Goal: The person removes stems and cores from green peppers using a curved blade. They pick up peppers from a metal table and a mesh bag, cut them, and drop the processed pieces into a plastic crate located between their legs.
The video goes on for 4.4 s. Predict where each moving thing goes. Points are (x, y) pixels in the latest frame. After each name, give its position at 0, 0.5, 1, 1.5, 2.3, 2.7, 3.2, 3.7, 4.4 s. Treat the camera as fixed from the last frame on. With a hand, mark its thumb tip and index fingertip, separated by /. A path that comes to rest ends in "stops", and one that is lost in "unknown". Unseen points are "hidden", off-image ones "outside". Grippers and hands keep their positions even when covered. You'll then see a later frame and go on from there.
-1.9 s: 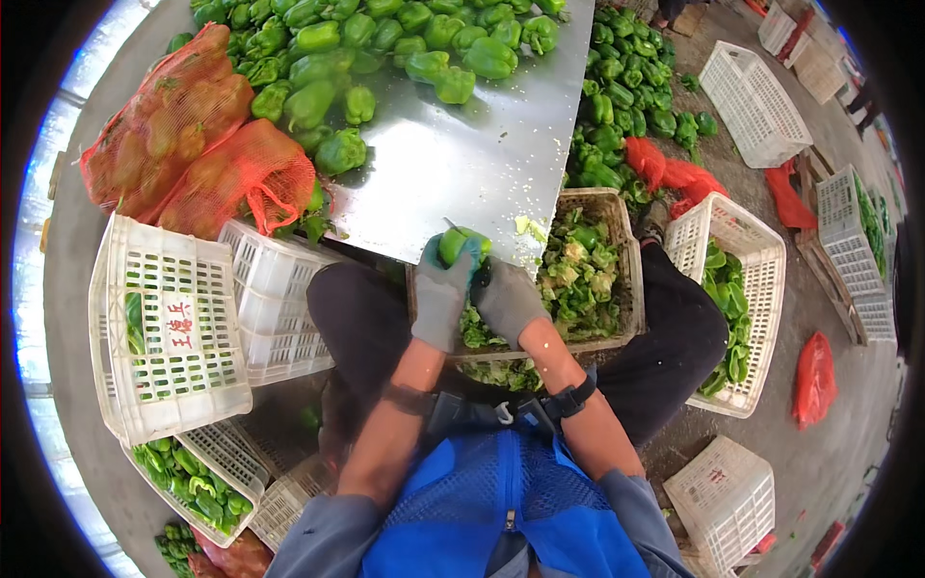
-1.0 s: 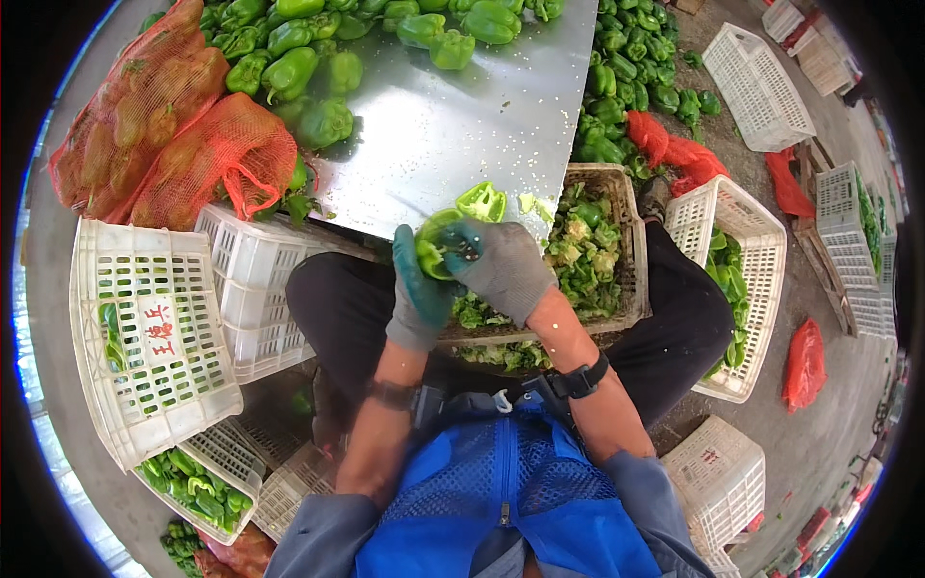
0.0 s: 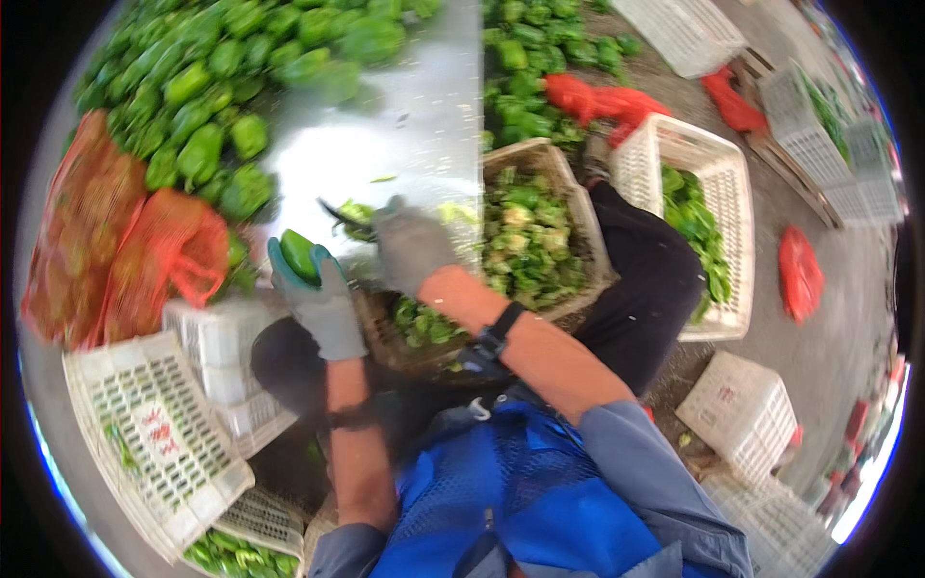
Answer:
curved knife: (351, 221) (313, 210) (370, 220) (444, 234) (454, 237) (496, 238) (522, 238) (478, 255) (410, 299)
green pepper: (301, 256) (248, 272) (723, 196) hidden hidden hidden hidden hidden hidden
green pepper half: (357, 220) (362, 231) (411, 221) (442, 287) (468, 308) (471, 316) (427, 325) (459, 342) (417, 309)
left hand: (310, 251)/(272, 239) (260, 273)/(245, 253) (587, 212)/(547, 122) (430, 273)/(431, 245) (471, 276)/(453, 259) (443, 285)/(441, 266) (392, 277)/(411, 253) (434, 275)/(451, 273) (374, 275)/(408, 251)
right hand: (391, 241)/(383, 221) (346, 246)/(337, 209) (392, 233)/(398, 210) (449, 293)/(449, 254) (467, 283)/(476, 262) (469, 290)/(478, 271) (494, 286)/(497, 271) (479, 330)/(478, 308) (447, 313)/(443, 284)

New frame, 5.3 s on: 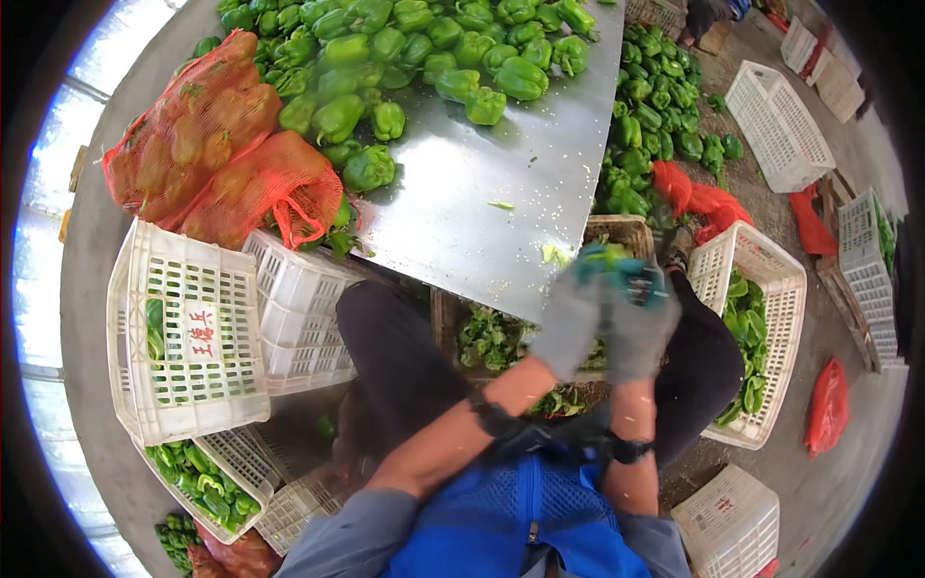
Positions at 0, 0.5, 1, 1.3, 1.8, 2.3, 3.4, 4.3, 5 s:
curved knife: (640, 283) (813, 350) (746, 275) (631, 264) (518, 213) (468, 188) (500, 218) (582, 277) (550, 315)
green pepper: (369, 168) (369, 168) (360, 165) (440, 181) (470, 196) (465, 194) (450, 268) (511, 303) (531, 314)
green pepper half: hidden hidden hidden hidden hidden hidden (494, 222) (518, 233) (518, 233)
left hand: (603, 271)/(607, 257) (455, 138)/(427, 122) (380, 163)/(341, 148) (456, 203)/(444, 159) (475, 220)/(459, 182) (474, 213)/(448, 180) (437, 264)/(454, 240) (491, 297)/(519, 272) (513, 302)/(544, 284)
right hand: (618, 269)/(624, 265) (793, 349)/(798, 343) (723, 305)/(731, 282) (608, 288)/(614, 269) (515, 251)/(523, 237) (486, 225)/(495, 213) (495, 254)/(511, 250) (558, 315)/(551, 311) (548, 321)/(547, 302)

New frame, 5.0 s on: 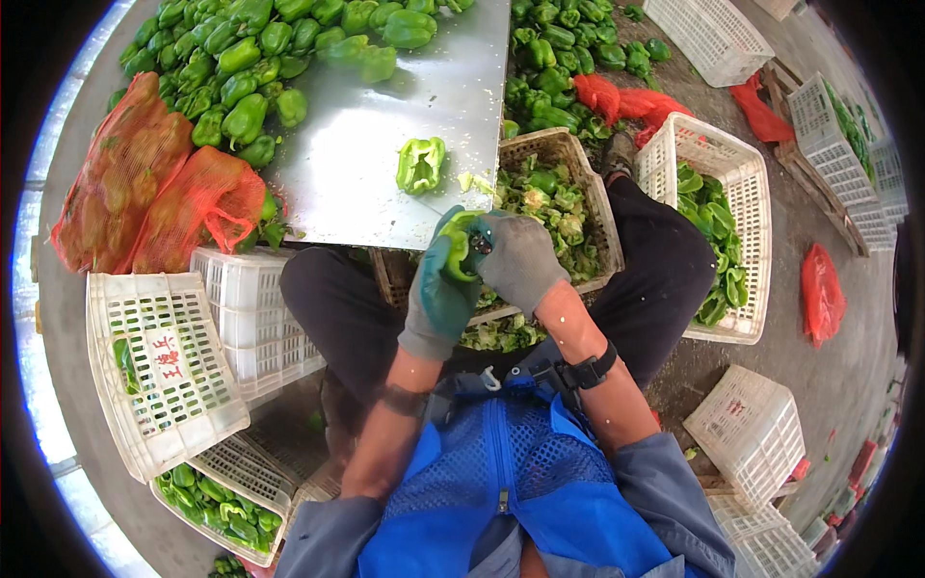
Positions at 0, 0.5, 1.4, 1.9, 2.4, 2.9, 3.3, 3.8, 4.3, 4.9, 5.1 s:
curved knife: (481, 243) (554, 185) (510, 205) (446, 174) (422, 161) (692, 268) (612, 270) (521, 212) (609, 212) (533, 238) (504, 289)
green pepper: (460, 246) (458, 247) (437, 233) (361, 209) (346, 227) (752, 159) hidden hidden hidden hidden hidden
green pepper half: (421, 165) (421, 165) (421, 165) (421, 165) (423, 176) (692, 258) (603, 256) (554, 248) (529, 252) (483, 270) (462, 258)
left hand: (435, 236)/(465, 212) (427, 237)/(462, 215) (431, 235)/(427, 196) (370, 208)/(353, 194) (325, 220)/(348, 195) (637, 104)/(625, 79) (594, 270)/(587, 212) (547, 254)/(546, 223) (533, 265)/(514, 217) (513, 270)/(484, 233) (464, 241)/(490, 233)
right hand: (481, 249)/(475, 231) (514, 216)/(518, 224) (487, 251)/(488, 233) (452, 204)/(463, 189) (428, 200)/(444, 195) (639, 278)/(646, 265) (577, 293)/(583, 277) (547, 259)/(569, 245) (580, 240)/(590, 229) (527, 277)/(529, 266) (503, 284)/(503, 263)

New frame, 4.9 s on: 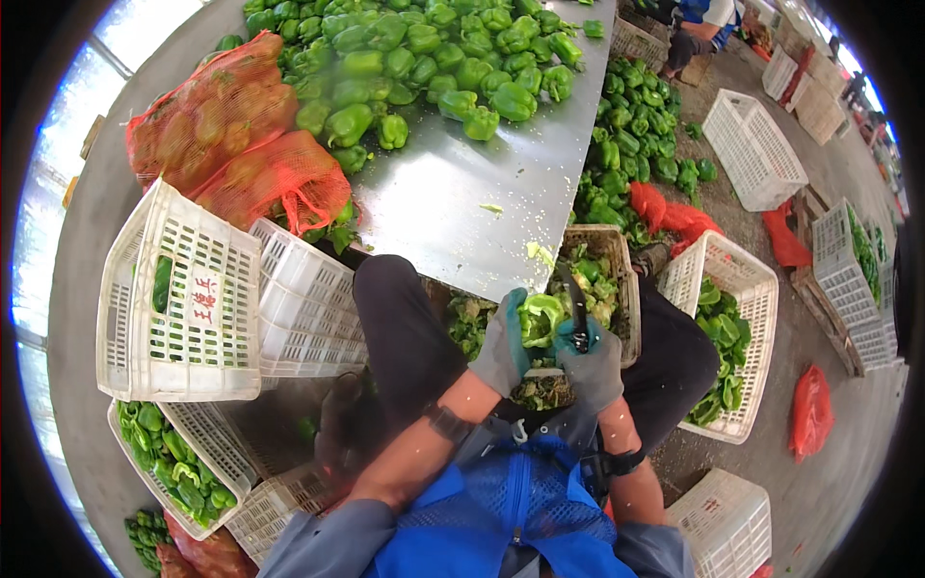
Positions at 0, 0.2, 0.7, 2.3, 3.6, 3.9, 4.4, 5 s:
curved knife: (577, 308) (543, 345) (523, 242) (704, 252) (543, 249) (562, 236) (498, 261) (480, 249)
green pepper half: (539, 319) (524, 306) (492, 265) hidden hidden hidden hidden hidden
green pepper: hidden hidden hidden hidden (400, 177) (429, 188) (457, 256) (470, 257)
left hand: (554, 330)/(538, 294) (520, 296)/(539, 297) (423, 259)/(432, 249) (340, 214)/(331, 183) (409, 175)/(399, 165) (440, 192)/(428, 179) (474, 278)/(437, 242) (478, 284)/(447, 245)
right hand: (564, 339)/(567, 331) (543, 341)/(548, 322) (500, 269)/(503, 267) (684, 275)/(688, 271) (535, 270)/(537, 270) (545, 260)/(546, 243) (497, 292)/(502, 285) (484, 285)/(496, 275)

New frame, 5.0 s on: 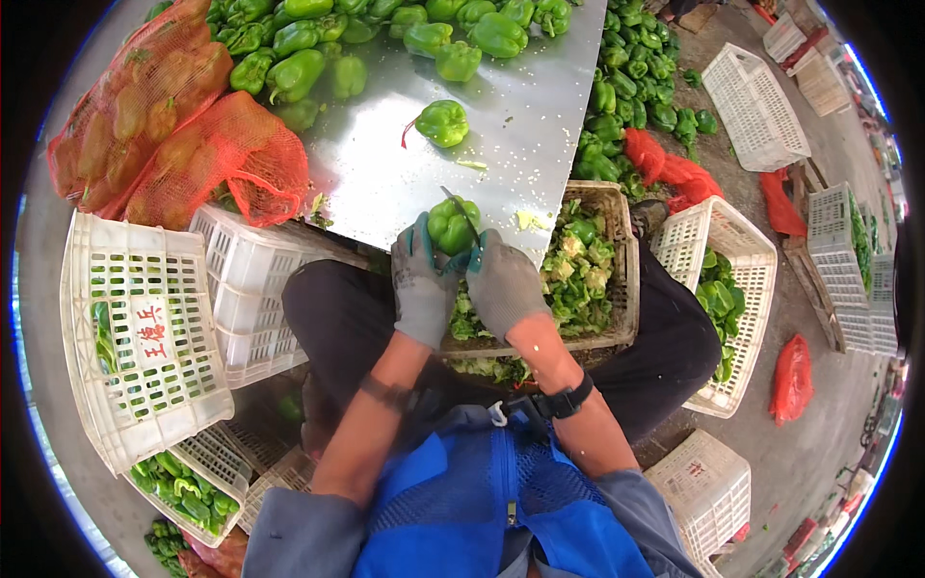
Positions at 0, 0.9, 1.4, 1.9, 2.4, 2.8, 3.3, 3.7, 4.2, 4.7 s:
curved knife: (465, 217) (494, 216) (500, 228) (506, 239) (584, 258) (617, 246) (459, 151) (425, 167) (570, 235) (638, 286)
green pepper: (452, 225) (438, 250) (454, 256) (484, 287) (494, 303) (454, 273) (433, 219) (410, 217) (449, 254) (787, 301)
green pepper half: hidden (471, 218) (483, 206) (483, 206) (483, 206) (483, 206) (463, 186) (446, 189) (556, 242) (635, 287)
left hand: (463, 257)/(424, 213) (412, 231)/(442, 222) (441, 242)/(461, 230) (489, 273)/(497, 268) (465, 273)/(515, 276) (410, 254)/(473, 229) (449, 236)/(416, 194) (426, 225)/(402, 184) (417, 229)/(466, 219) (712, 252)/(702, 175)
right hand: (472, 261)/(484, 247) (491, 245)/(488, 255) (478, 260)/(475, 234) (498, 295)/(500, 275) (560, 295)/(543, 290) (595, 262)/(598, 257) (459, 193)/(484, 171) (451, 203)/(452, 170) (570, 247)/(543, 242) (646, 296)/(623, 277)

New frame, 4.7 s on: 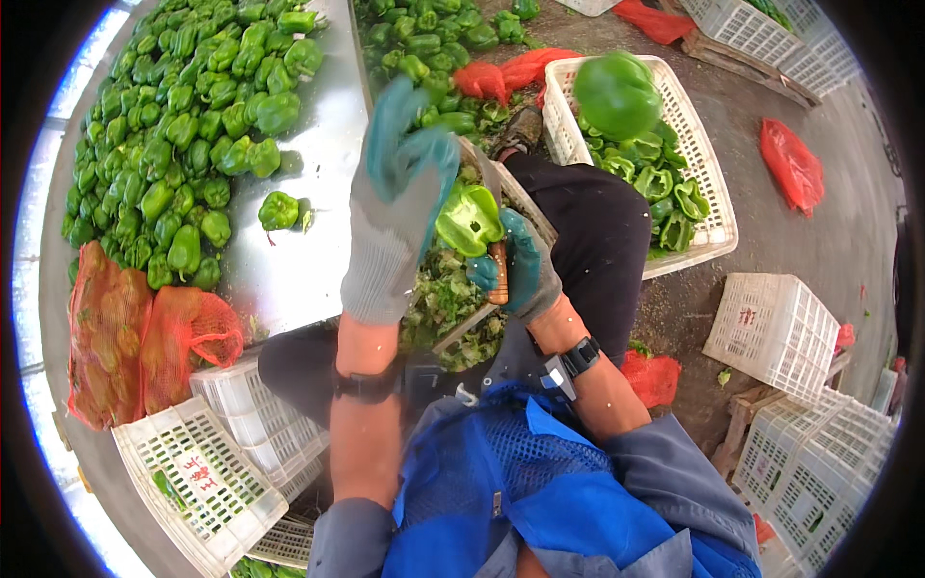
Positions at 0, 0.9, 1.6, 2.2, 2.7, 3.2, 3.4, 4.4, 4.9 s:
curved knife: (493, 210) (449, 219) (440, 245) (393, 258) (371, 196) (666, 108) (650, 120) (433, 219) (361, 262)
green pepper half: (468, 218) (427, 257) (409, 278) (379, 264) (361, 234) hidden hidden hidden hidden
green pepper: (279, 211) (279, 211) (279, 211) (279, 211) (279, 211) (298, 216) (336, 237) (350, 247) (341, 264)
left hand: (444, 143)/(407, 87) (417, 269)/(410, 235) (405, 275)/(403, 243) (401, 285)/(384, 252) (262, 228)/(241, 217) (312, 218)/(289, 203) (355, 250)/(329, 227) (368, 255)/(332, 245) (337, 269)/(333, 263)
right hand: (507, 211)/(473, 212) (429, 273)/(444, 257) (432, 303)/(436, 296) (414, 276)/(400, 259) (361, 247)/(364, 243) (636, 148)/(645, 137) (624, 157)/(628, 138) (397, 262)/(396, 243) (392, 297)/(382, 281)

